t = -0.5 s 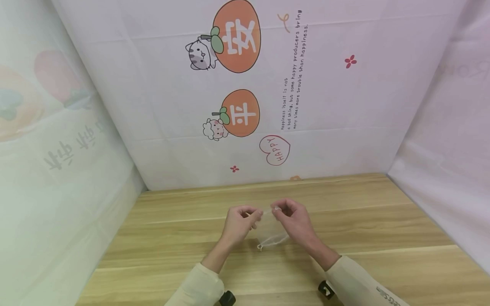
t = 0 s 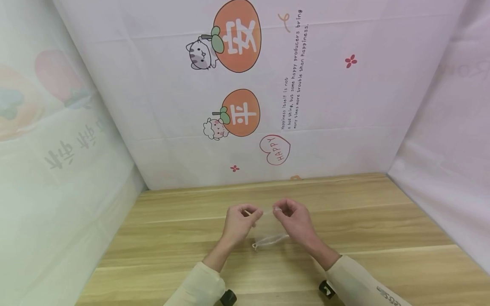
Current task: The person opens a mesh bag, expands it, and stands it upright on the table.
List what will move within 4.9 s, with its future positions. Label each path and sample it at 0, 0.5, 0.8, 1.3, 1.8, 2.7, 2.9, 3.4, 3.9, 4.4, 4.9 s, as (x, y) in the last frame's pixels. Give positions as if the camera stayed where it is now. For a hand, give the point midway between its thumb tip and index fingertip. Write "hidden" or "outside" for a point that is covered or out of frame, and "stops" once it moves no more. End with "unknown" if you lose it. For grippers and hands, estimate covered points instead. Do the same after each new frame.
translucent white mesh drawstring bag: (268, 228) (267, 227) (266, 226) (265, 226) (268, 225) (266, 221) (266, 219) (266, 218) (267, 217) (266, 216) (264, 211)
left hand: (267, 212) (267, 213) (267, 212) (260, 213) (262, 215) (261, 213) (261, 212) (257, 215) (264, 210) (262, 210) (259, 209)

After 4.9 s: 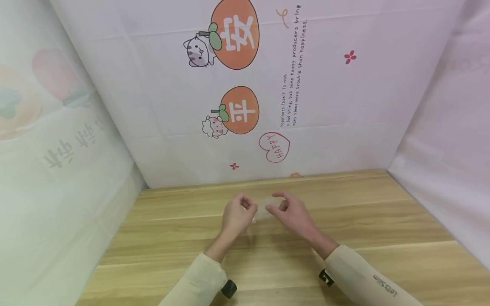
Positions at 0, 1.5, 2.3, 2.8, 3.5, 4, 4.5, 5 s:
translucent white mesh drawstring bag: (263, 208) (266, 198) (266, 198) (267, 203) (265, 211) (263, 213) (263, 216) (263, 217)

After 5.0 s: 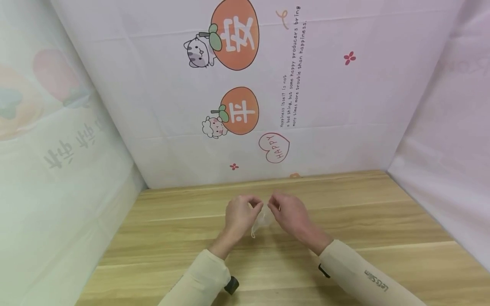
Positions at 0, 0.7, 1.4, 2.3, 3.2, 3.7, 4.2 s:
translucent white mesh drawstring bag: (263, 218) (265, 213) (267, 207) stops
left hand: (267, 204) (268, 206) (264, 206) (260, 205) stops
right hand: (274, 207) (278, 202) (283, 200) (279, 200) stops

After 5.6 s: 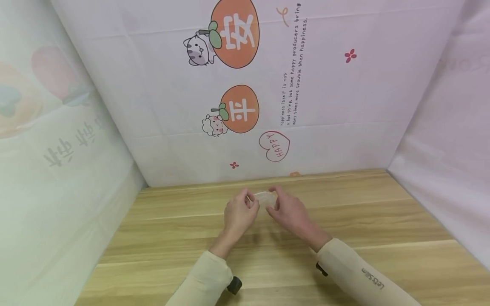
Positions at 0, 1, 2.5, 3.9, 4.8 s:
translucent white mesh drawstring bag: (265, 201) (265, 198) (270, 202) (268, 208) (267, 215)
left hand: (260, 202) (261, 202) (248, 193) (259, 193) (262, 203)
right hand: (273, 199) (284, 191) (282, 189) (283, 193) (286, 208)

